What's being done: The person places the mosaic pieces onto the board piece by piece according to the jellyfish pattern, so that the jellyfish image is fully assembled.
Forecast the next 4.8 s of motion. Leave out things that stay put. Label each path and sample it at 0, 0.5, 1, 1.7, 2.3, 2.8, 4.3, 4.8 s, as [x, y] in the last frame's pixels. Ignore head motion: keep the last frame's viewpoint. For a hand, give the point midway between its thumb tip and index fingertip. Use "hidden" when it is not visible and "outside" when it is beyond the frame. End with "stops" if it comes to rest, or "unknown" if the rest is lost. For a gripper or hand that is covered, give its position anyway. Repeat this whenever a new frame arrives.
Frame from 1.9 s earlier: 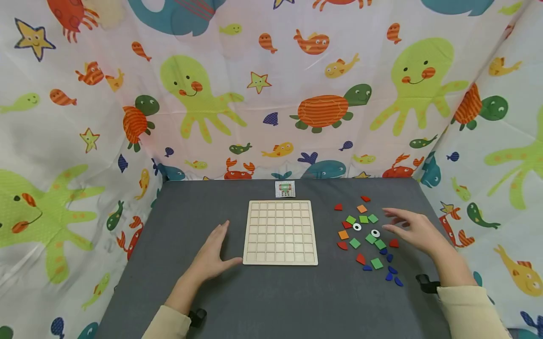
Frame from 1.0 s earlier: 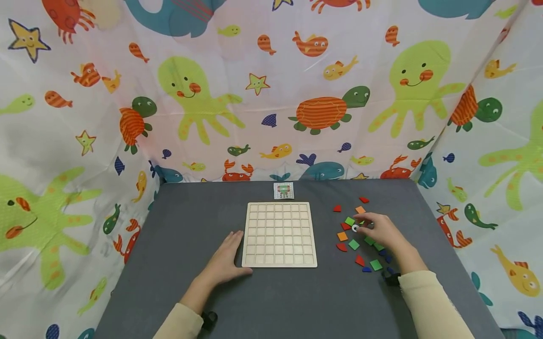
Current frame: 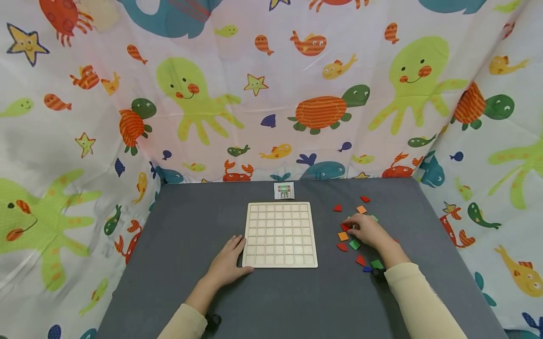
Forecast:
red quarter-circle tile: [344, 227] [345, 228] [344, 229] [338, 221] [327, 214] [318, 213] [296, 212] [295, 214]
right hand: [346, 226] [346, 228] [347, 229] [340, 219] [329, 213] [319, 211] [299, 210] [298, 213]

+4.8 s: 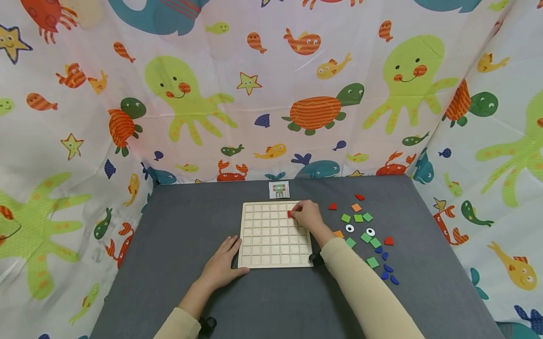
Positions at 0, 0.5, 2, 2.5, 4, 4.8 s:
right hand: [293, 213] [292, 213] [324, 207] [342, 206] [368, 218] [371, 217]

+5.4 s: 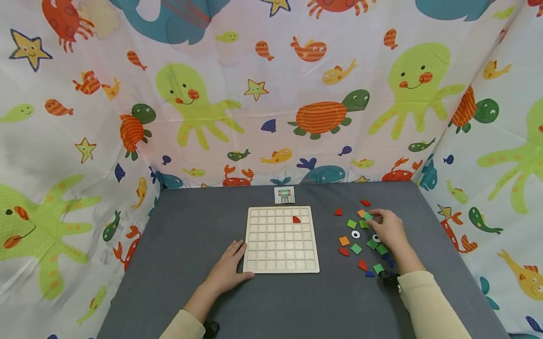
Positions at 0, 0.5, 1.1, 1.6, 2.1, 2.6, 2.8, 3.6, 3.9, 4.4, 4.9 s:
green square tile: [367, 217] [354, 214] [341, 214] [331, 214] [320, 214] [313, 216] [309, 215] [293, 216] [291, 217] stops
right hand: [368, 216] [354, 215] [342, 214] [332, 215] [321, 215] [313, 215] [310, 216] [294, 216] [291, 217] stops

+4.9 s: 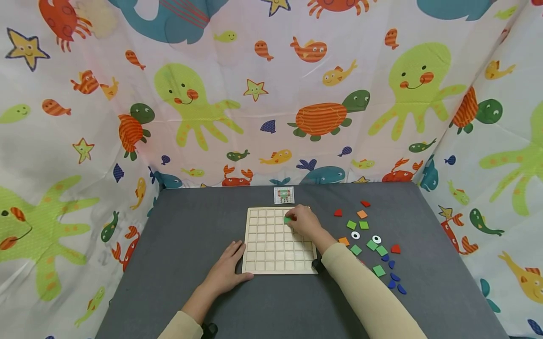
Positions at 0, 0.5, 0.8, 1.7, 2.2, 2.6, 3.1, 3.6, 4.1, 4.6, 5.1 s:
light green square tile: [364, 225] [364, 225] [364, 225] [364, 225] [364, 225] [364, 225] [364, 225] [364, 225] [362, 226] [361, 224] [354, 217]
right hand: [288, 220] [288, 215] [292, 212] [315, 217] [333, 217] [345, 217] [360, 220] [364, 225] [362, 227] [361, 224] [354, 217]

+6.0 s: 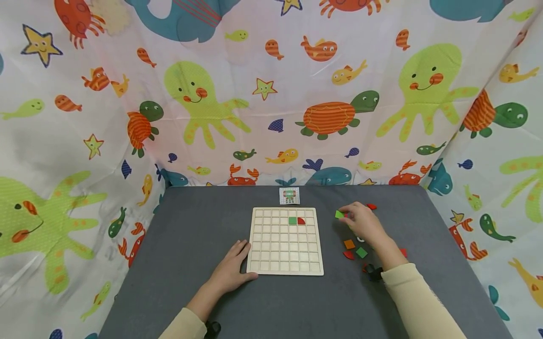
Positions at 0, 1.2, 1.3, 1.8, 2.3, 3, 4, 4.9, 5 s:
light green square tile: [339, 215] [313, 215] [311, 214] [303, 213] [296, 214] [284, 218] stops
right hand: [340, 215] [313, 214] [312, 214] [304, 213] [296, 214] [285, 218] [285, 213] [300, 210] [303, 210]

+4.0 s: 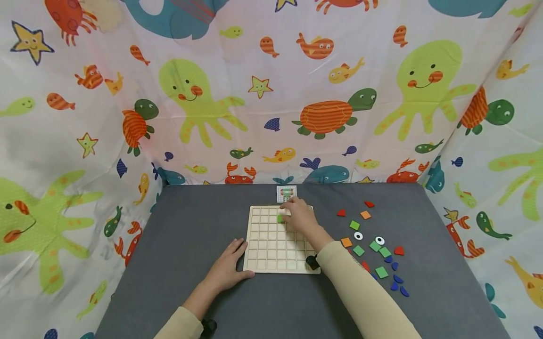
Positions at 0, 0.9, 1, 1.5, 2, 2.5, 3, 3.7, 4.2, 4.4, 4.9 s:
light green square tile: [355, 225] [355, 225] [355, 225] [355, 225] [355, 225] [355, 225] [354, 225] [351, 222] [343, 214] [338, 212] [328, 210]
right hand: [282, 211] [297, 208] [300, 209] [314, 212] [329, 215] [343, 218] [352, 222] [351, 222] [344, 215] [338, 212] [327, 211]

